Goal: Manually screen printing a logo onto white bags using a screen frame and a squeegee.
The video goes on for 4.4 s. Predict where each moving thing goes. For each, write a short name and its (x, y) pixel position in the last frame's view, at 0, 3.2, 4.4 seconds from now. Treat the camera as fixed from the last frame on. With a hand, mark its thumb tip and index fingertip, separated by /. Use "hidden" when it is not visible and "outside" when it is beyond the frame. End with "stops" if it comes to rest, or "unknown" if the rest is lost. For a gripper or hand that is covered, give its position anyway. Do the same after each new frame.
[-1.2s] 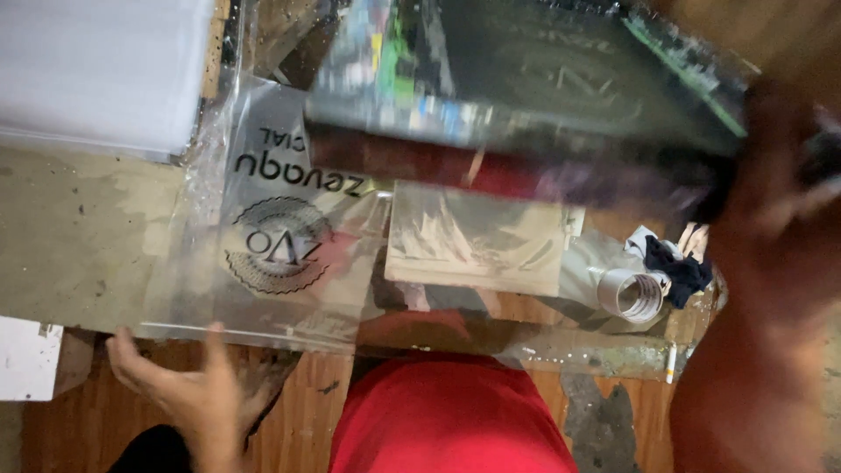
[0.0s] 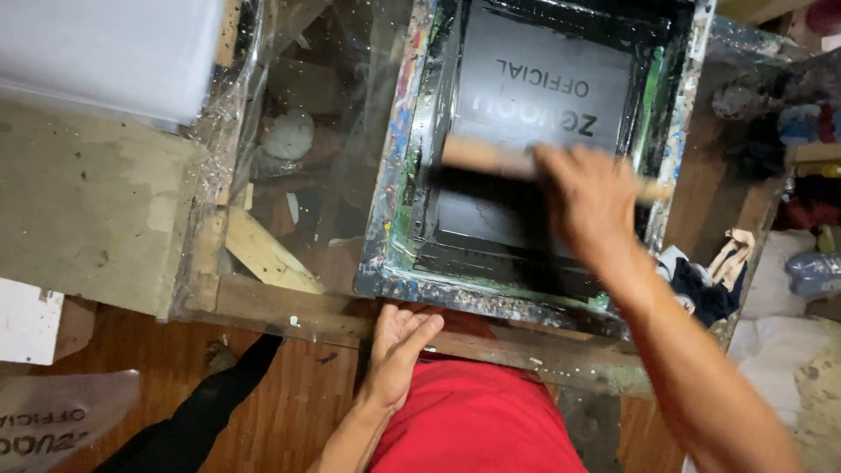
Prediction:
paint-stained screen printing frame: (539, 138) (607, 35) (537, 135)
wooden squeegee: (552, 171) hidden (539, 210)
left hand: (435, 318)/(407, 325) (136, 285)/(109, 281) (428, 303)/(417, 311)
right hand: (541, 171)/(539, 164) outside (523, 221)/(521, 183)

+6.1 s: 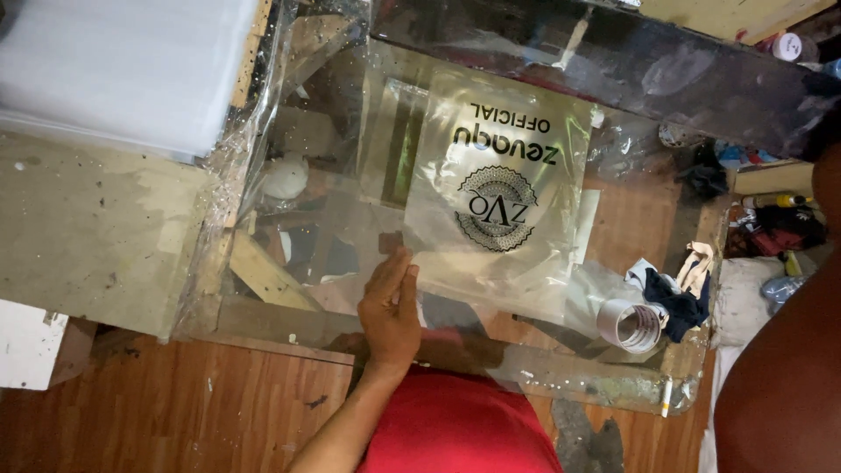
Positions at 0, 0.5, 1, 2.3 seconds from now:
paint-stained screen printing frame: hidden hidden (551, 88) (508, 168)
translucent plastic bag: (497, 194) (437, 237) (186, 203) (218, 198)
left hand: (415, 272)/(412, 253) (278, 268)/(269, 244) (65, 312)/(31, 304) (427, 330)/(401, 339)

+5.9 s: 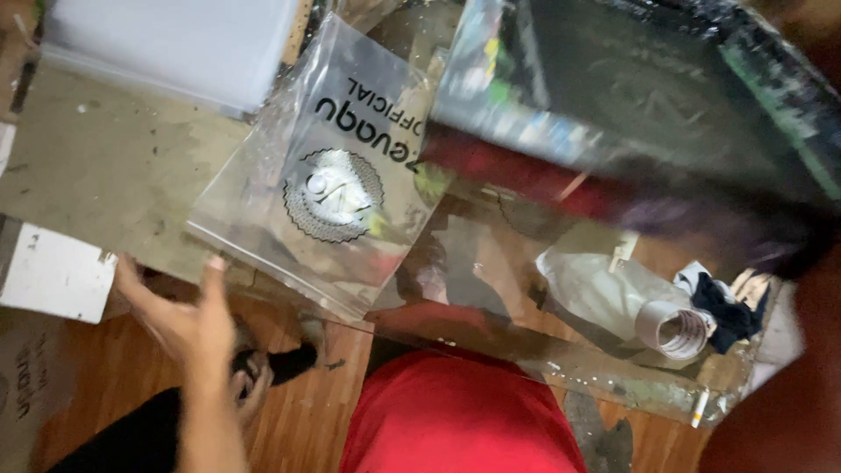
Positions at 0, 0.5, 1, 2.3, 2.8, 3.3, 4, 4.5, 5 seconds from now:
paint-stained screen printing frame: hidden (569, 155) (567, 155) (557, 152) (566, 147) (556, 145) (551, 148) (560, 155) (550, 149)
wooden squeegee: hidden (586, 275) (609, 84) (597, 78) (551, 257) (611, 38) (571, 244) (583, 202) (571, 214)
left hand: (219, 263)/(143, 252) (463, 321)/(429, 318) (459, 315)/(431, 316) (453, 306)/(444, 291) (458, 300)/(445, 289) (457, 303)/(439, 299) (457, 300)/(446, 278) (460, 303)/(441, 285) (460, 302)/(440, 294)

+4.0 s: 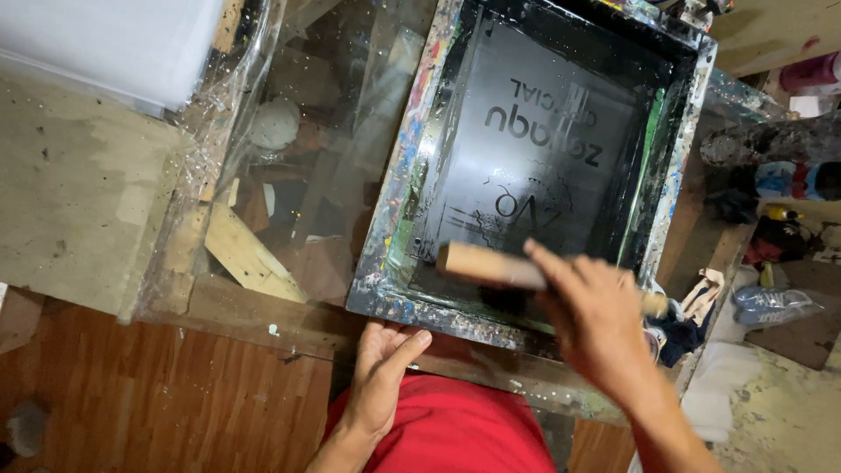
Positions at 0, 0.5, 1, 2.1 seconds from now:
wooden squeegee: (549, 280) (564, 235) (549, 245) outside
left hand: (425, 334)/(413, 308) (429, 337)/(407, 315) (429, 335)/(407, 325) (422, 333)/(411, 310)
right hand: (542, 294)/(533, 242) (551, 252)/(549, 203) (540, 251)/(535, 210) (629, 8)/outside

